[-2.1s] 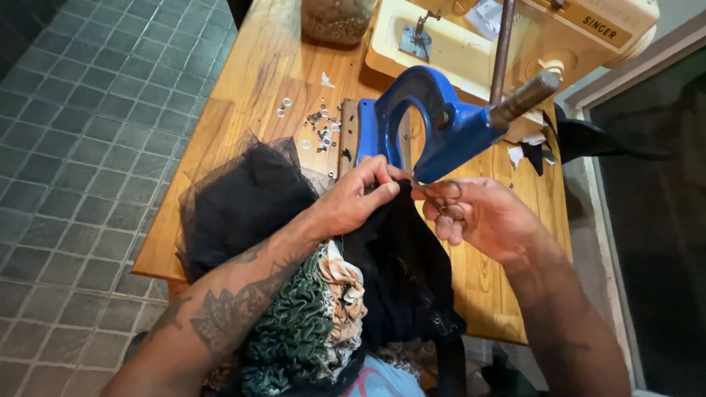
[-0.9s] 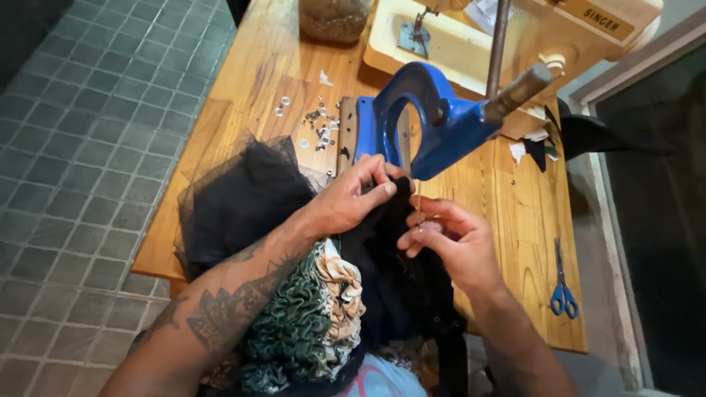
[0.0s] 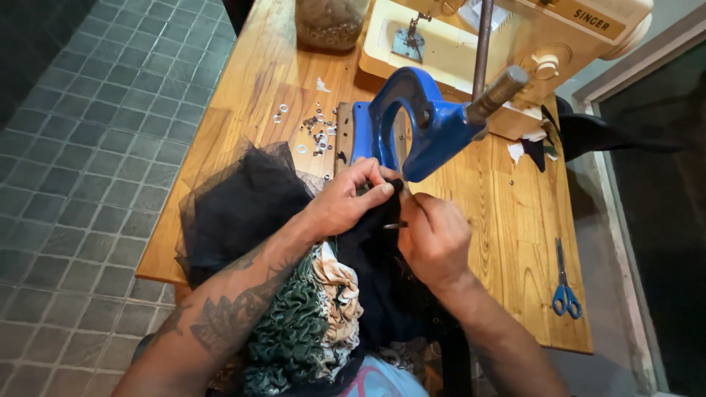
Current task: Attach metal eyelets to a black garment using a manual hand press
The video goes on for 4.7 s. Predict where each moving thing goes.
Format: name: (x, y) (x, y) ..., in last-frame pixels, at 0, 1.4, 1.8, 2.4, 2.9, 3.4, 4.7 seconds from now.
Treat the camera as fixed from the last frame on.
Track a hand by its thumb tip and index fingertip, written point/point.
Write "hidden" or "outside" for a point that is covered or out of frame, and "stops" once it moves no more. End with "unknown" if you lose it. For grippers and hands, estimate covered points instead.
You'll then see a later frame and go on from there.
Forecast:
hand press lever with blue grip: (483, 44) (483, 44) (483, 44) (483, 44) (489, 8) (549, 10) (690, 154)
left hand: (392, 191)/(383, 192) (395, 183)/(384, 186) (393, 186)/(382, 190) (397, 186)/(399, 178) (397, 186)/(395, 188) (395, 186)/(395, 185) (387, 181)/(393, 175)
right hand: (410, 203)/(400, 198) (408, 187)/(411, 185) (412, 196)/(402, 187) (410, 201)/(404, 189) (528, 13)/(488, 7) outside unknown

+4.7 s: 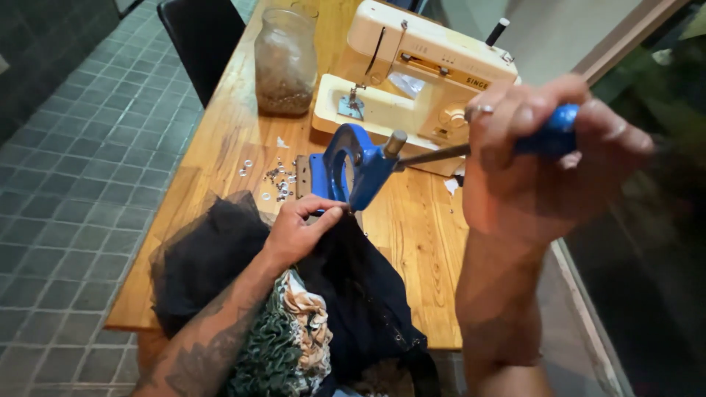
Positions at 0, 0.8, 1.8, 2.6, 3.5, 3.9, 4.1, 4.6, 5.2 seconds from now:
black garment with tulle and ruffles: (303, 301) (302, 299) (304, 299) (304, 297) (306, 304) (310, 315) (310, 315) (313, 321) (315, 326)
hand press lever with blue grip: (463, 150) (441, 192) (439, 194) (432, 60) (395, 95) stops
left hand: (339, 212)/(345, 207) (333, 208)/(345, 207) (347, 224)/(349, 208) (347, 221)/(346, 209) (347, 224)/(325, 226) (344, 253)/(324, 246) (315, 254)/(312, 243) (321, 264)/(316, 245) (343, 283)/(334, 277)
right hand: (641, 135)/(528, 127) (547, 265)/(486, 259) (547, 283)/(478, 257) (469, 2)/(438, 6) (346, 219)/(348, 205) (358, 227)/(362, 214) (364, 223)/(369, 213) (362, 245)/(365, 241) (379, 243)/(378, 238)

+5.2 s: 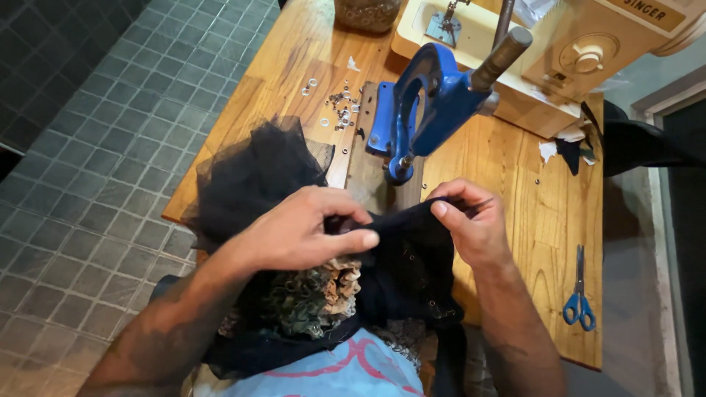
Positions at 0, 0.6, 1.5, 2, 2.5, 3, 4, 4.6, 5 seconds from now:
black garment with tulle and ruffles: (339, 276) (341, 272) (340, 272) (334, 266) (341, 261) (344, 264) (350, 266) (348, 268) (346, 269)
small metal eyelet: hidden hidden hidden hidden hidden (358, 97) (414, 158) (412, 159) (406, 161)
left hand: (376, 241)/(369, 231) (407, 213)/(407, 213) (403, 222)/(403, 218) (369, 157)/(375, 153) (330, 102)/(331, 96) (355, 99)/(357, 91) (411, 160)/(416, 154) (410, 164)/(416, 153) (411, 175)/(403, 162)
right hand: (433, 204)/(433, 197) (441, 208)/(438, 203) (411, 231)/(414, 217) (395, 220)/(403, 213) (391, 219)/(398, 214) (392, 224)/(398, 217) (395, 226)/(402, 217) (395, 222)/(401, 217) (401, 214)/(406, 207)

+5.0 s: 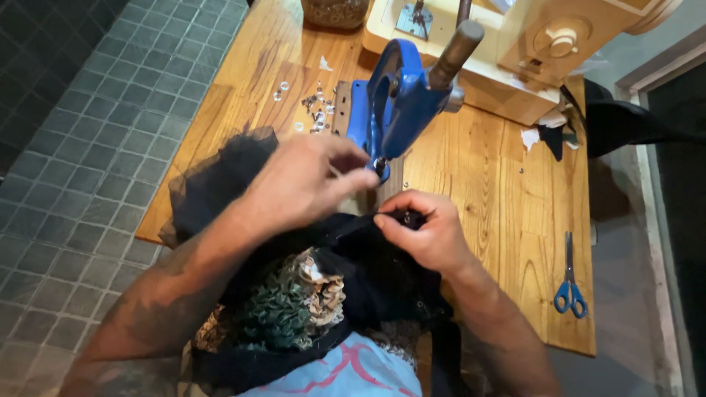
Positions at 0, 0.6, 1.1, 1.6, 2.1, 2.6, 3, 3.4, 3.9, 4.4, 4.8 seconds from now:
black garment with tulle and ruffles: (323, 281) (320, 277) (316, 267) (317, 254) stops
small metal scissors: hidden (434, 193) (425, 183) (423, 162) (421, 162) (419, 161) (418, 160) (413, 159) (423, 169) (406, 193) (407, 206)
left hand: (380, 181)/(373, 167) (378, 203)/(380, 201) (377, 188)/(379, 186) (377, 165)/(378, 166) (372, 166)/(372, 168) (374, 163)/(368, 170) (374, 165)/(364, 172) (374, 162)/(364, 171) (376, 164)/(373, 165) (376, 160)/(386, 157) (377, 159)/(389, 156)
right hand: (377, 219)/(381, 212) (393, 209)/(391, 202) (389, 187)/(381, 182) (382, 152)/(377, 159) (382, 158)/(380, 164) (370, 153)/(376, 165) (378, 153)/(387, 165) (373, 151)/(383, 165) (383, 160)/(392, 173) (402, 174)/(402, 166) (406, 224)/(398, 202)

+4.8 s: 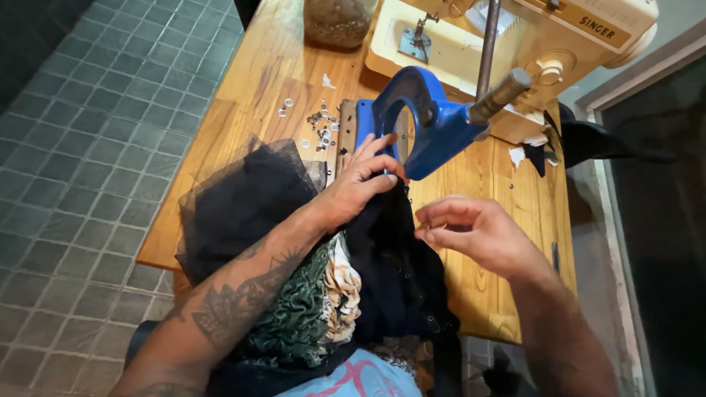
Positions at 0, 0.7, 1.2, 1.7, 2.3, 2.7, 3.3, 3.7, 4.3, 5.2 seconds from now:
small metal scissors: (426, 224) (428, 211) (429, 202) (429, 198) (424, 205) (424, 204) (425, 204) (421, 215) (435, 199) (428, 194)
right hand: (426, 241)/(417, 220) (435, 236)/(420, 221) (443, 205)/(427, 210) (445, 197)/(427, 207) (436, 209)/(418, 208) (437, 206)/(417, 208) (442, 205)/(416, 209) (432, 220)/(415, 211) (436, 218)/(444, 178) (403, 215)/(407, 204)

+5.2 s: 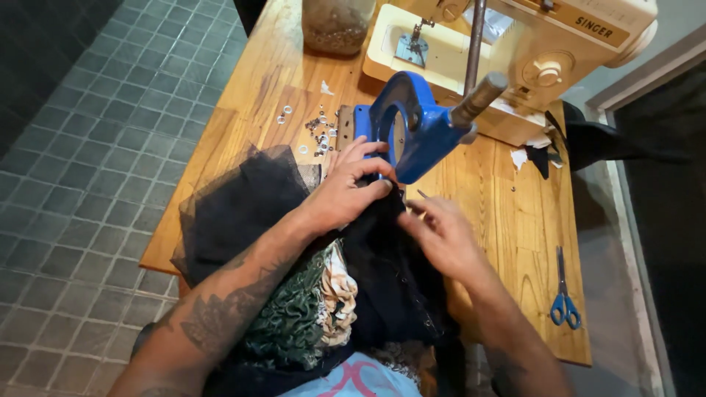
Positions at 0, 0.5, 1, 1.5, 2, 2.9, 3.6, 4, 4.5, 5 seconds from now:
black garment with tulle and ruffles: (336, 279) (337, 284) (339, 286) (338, 285) (351, 254) (345, 268) stops
left hand: (392, 187)/(396, 182) (392, 186)/(396, 179) (388, 202)/(368, 183) (316, 296)/(321, 279) (351, 234)/(337, 192) (392, 186)/(392, 176) (392, 188)/(395, 171) (392, 188)/(392, 178) stops
right hand: (400, 218)/(404, 208) (410, 191)/(419, 172) (390, 186)/(395, 179) (392, 186)/(392, 178) (391, 187)/(397, 180) (393, 188)/(397, 180) (395, 185)/(401, 179) (392, 188)/(402, 187) (398, 188)/(406, 190) (402, 189)/(404, 184)

